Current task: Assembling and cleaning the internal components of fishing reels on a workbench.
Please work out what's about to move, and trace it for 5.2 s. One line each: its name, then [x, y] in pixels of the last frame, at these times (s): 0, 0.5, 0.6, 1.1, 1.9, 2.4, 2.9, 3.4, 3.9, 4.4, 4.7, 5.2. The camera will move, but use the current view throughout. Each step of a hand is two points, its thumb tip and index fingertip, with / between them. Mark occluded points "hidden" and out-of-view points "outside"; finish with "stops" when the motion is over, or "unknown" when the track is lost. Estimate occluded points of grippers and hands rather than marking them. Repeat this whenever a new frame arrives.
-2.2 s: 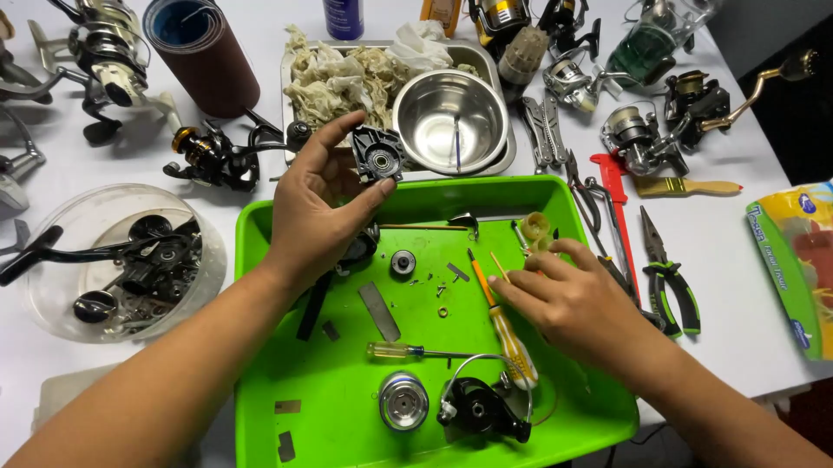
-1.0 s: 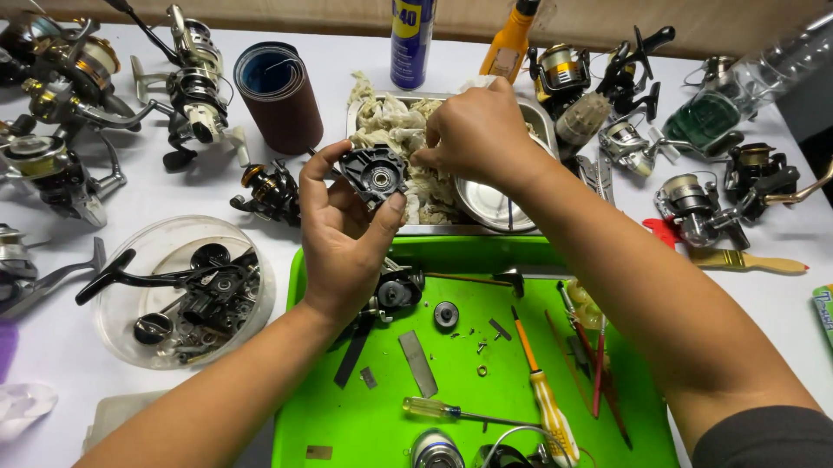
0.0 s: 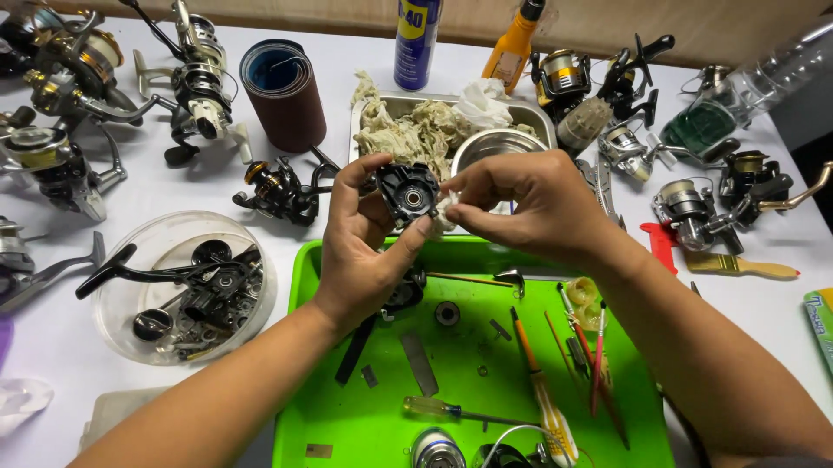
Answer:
black reel side cover with bearing: [409, 192] [412, 194] [417, 195] [429, 205] [427, 203] [435, 203] [434, 206] [437, 209] [433, 205] [424, 192] [423, 193] [433, 200]
crumpled white tissue: [446, 212] [445, 220] [459, 227] [476, 229] [461, 243] [478, 227] [474, 230] [472, 226] [470, 225] [460, 229] [471, 228] [466, 235]
left hand: [428, 226]/[390, 161] [431, 229]/[397, 165] [432, 227]/[401, 164] [441, 235]/[418, 165] [437, 236]/[415, 166] [446, 233]/[424, 161] [443, 236]/[425, 165] [447, 241]/[429, 171] [445, 237]/[426, 168] [440, 229]/[414, 161] [439, 225]/[411, 161] [448, 233]/[422, 168]
right hand: [449, 213]/[464, 214] [443, 211]/[443, 199] [457, 198]/[453, 187] [463, 198]/[471, 188] [456, 209]/[453, 192] [476, 195]/[470, 177] [465, 211]/[459, 194] [473, 212]/[463, 199] [471, 212]/[461, 201] [462, 230]/[457, 223] [477, 211]/[473, 204] [464, 219]/[460, 209]

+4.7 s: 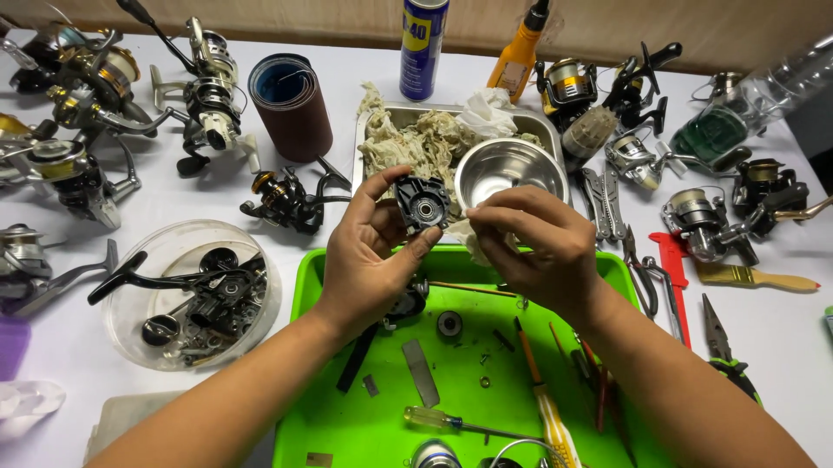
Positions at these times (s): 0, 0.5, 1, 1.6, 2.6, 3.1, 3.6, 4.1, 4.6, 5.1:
black reel side cover with bearing: [422, 204] [432, 211] [434, 212] [430, 211] [441, 218] [439, 216] [437, 211] [439, 212] [437, 206] [434, 205]
crumpled white tissue: [469, 239] [464, 247] [466, 245] [457, 254] [475, 254] [472, 251] [464, 251] [470, 245] [464, 244] [460, 245]
left hand: [437, 237]/[410, 173] [446, 244]/[421, 180] [449, 245]/[423, 180] [443, 238]/[416, 178] [448, 251]/[435, 177] [448, 246]/[432, 173] [443, 242]/[423, 168] [442, 244]/[427, 176] [436, 238]/[425, 166] [435, 237]/[422, 165]
right hand: [475, 223]/[471, 216] [462, 231]/[457, 221] [468, 230]/[460, 222] [457, 249]/[452, 236] [474, 224]/[465, 217] [475, 223]/[461, 208] [473, 228]/[461, 220] [474, 220]/[465, 205] [469, 213]/[466, 196] [465, 219]/[458, 211]

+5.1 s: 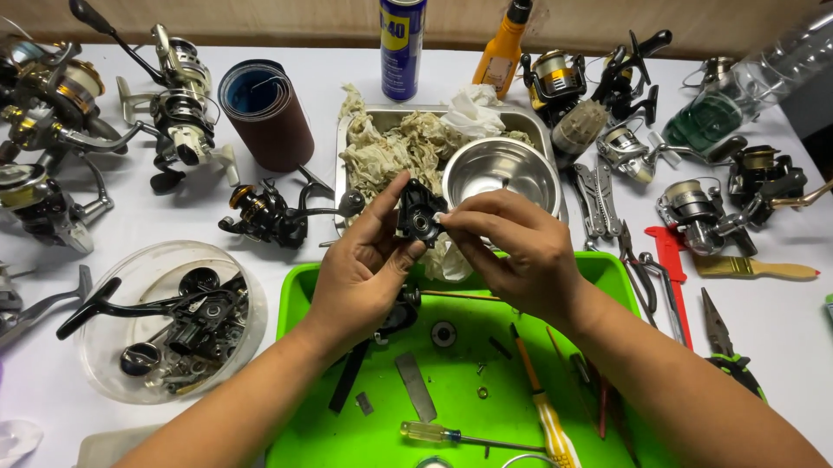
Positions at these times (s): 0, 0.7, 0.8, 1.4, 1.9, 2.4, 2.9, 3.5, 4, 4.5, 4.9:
black reel side cover with bearing: [420, 216] [420, 212] [421, 213] [422, 214] [423, 224] [417, 217] [425, 234] [410, 234] [413, 254] [413, 262] [422, 270]
crumpled white tissue: [448, 257] [450, 258] [450, 261] [442, 268] [459, 259] [454, 266] [468, 262] [463, 280] [453, 292] [449, 305] [461, 300]
left hand: [422, 250]/[405, 174] [421, 246]/[402, 175] [418, 247]/[400, 176] [414, 247]/[397, 178] [410, 239]/[410, 172] [406, 239]/[407, 190] [408, 241]/[427, 202] [380, 222]/[413, 186] [383, 222]/[430, 210] [384, 227]/[422, 203] [396, 233]/[428, 203]
right hand: [452, 230]/[444, 223] [459, 228]/[450, 213] [454, 222]/[447, 224] [449, 240]/[441, 246] [460, 217]/[451, 208] [453, 227]/[444, 216] [449, 225]/[447, 200] [442, 233]/[433, 230] [439, 245]/[433, 235] [441, 253]/[428, 248] [447, 246]/[435, 238]

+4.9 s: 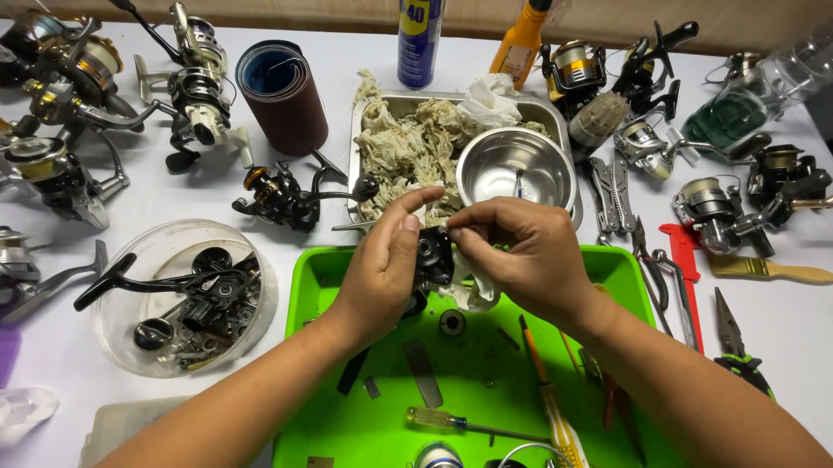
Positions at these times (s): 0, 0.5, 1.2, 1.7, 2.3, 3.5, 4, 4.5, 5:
black reel side cover with bearing: [433, 255] [429, 255] [425, 254] [424, 247] [408, 234] [398, 235] [408, 243] [420, 250] [428, 255]
crumpled white tissue: [472, 286] [466, 279] [459, 278] [454, 281] [445, 291] [431, 169] [421, 164] [422, 157] [418, 175]
left hand: [409, 217]/[442, 188] [408, 215]/[443, 197] [403, 212]/[439, 205] [399, 209]/[430, 192] [384, 200]/[412, 175] [369, 204]/[387, 165] [382, 208]/[392, 157] [400, 210]/[395, 164] [405, 214]/[387, 163]
right hand: [460, 231]/[448, 223] [454, 233]/[441, 228] [447, 234]/[435, 233] [447, 235]/[438, 232] [439, 250]/[433, 245] [435, 128]/[424, 114] [490, 94]/[484, 81] [417, 121]/[412, 109] [409, 133]/[409, 126]

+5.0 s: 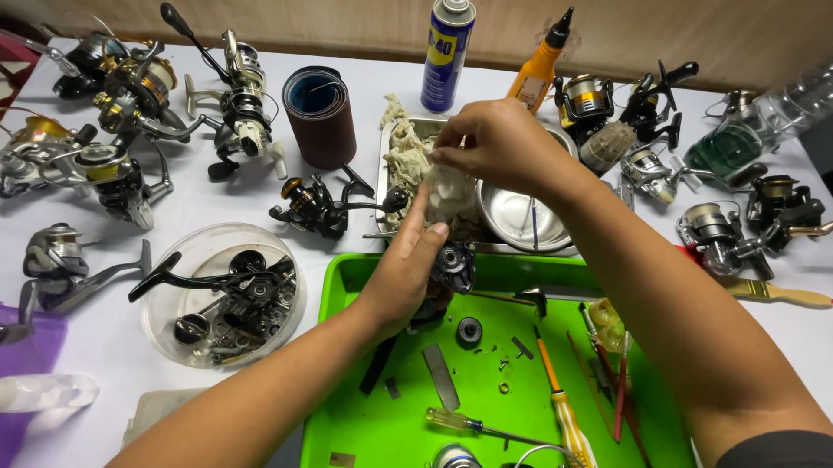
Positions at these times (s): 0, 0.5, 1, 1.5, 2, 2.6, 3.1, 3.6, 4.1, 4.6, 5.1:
black reel side cover with bearing: [453, 265] [446, 266] [447, 255] [458, 250] [475, 265] [487, 283] [490, 280] stops
crumpled white tissue: [449, 191] [444, 206] [431, 159] [442, 154] stops
thin wooden stick: [590, 382] [590, 382] [590, 382] [590, 382] [590, 382] [590, 382] [590, 382] [590, 382] [590, 382] [590, 382] [604, 358]
left hand: [435, 226]/[417, 180] [434, 229]/[424, 179] [428, 221]/[442, 175] [436, 225]/[448, 188] [458, 245]/[472, 202] [469, 279]/[503, 256] [473, 276]/[502, 243] [475, 277]/[505, 245] stops
right hand: [440, 153]/[439, 147] [433, 171]/[429, 164] [454, 144]/[445, 114] [489, 265]/[471, 180] [485, 299]/[484, 234] [498, 337]/[501, 245] [643, 291]/[631, 258] [586, 357]/[576, 324] [583, 351]/[575, 325] [582, 357]/[575, 334] [584, 365]/[574, 341]

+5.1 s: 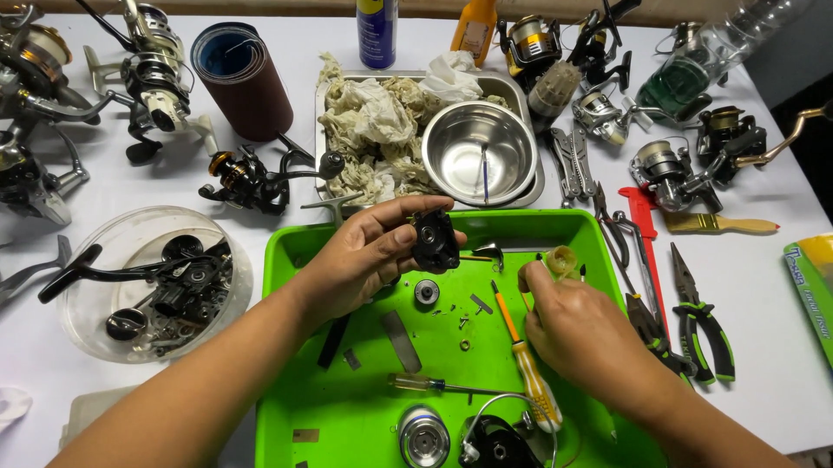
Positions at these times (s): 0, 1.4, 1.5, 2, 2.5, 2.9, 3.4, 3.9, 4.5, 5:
thin wooden stick: [527, 302] [561, 134] [525, 141] [472, 162] [462, 177] [449, 179] stops
left hand: [412, 235]/[447, 205] [406, 225]/[447, 204] [404, 219]/[448, 208] [401, 212]/[446, 210] [403, 214]/[448, 216] [404, 214]/[448, 216] [403, 216]/[450, 217] [402, 217]/[449, 219] [406, 220]/[450, 216] [408, 222]/[450, 212]
right hand: [541, 316]/[531, 293] [541, 176]/[531, 155] [517, 183]/[496, 165] [475, 212]/[480, 201] [460, 222]/[464, 211] [451, 223]/[457, 212] [450, 230]/[455, 217] stops

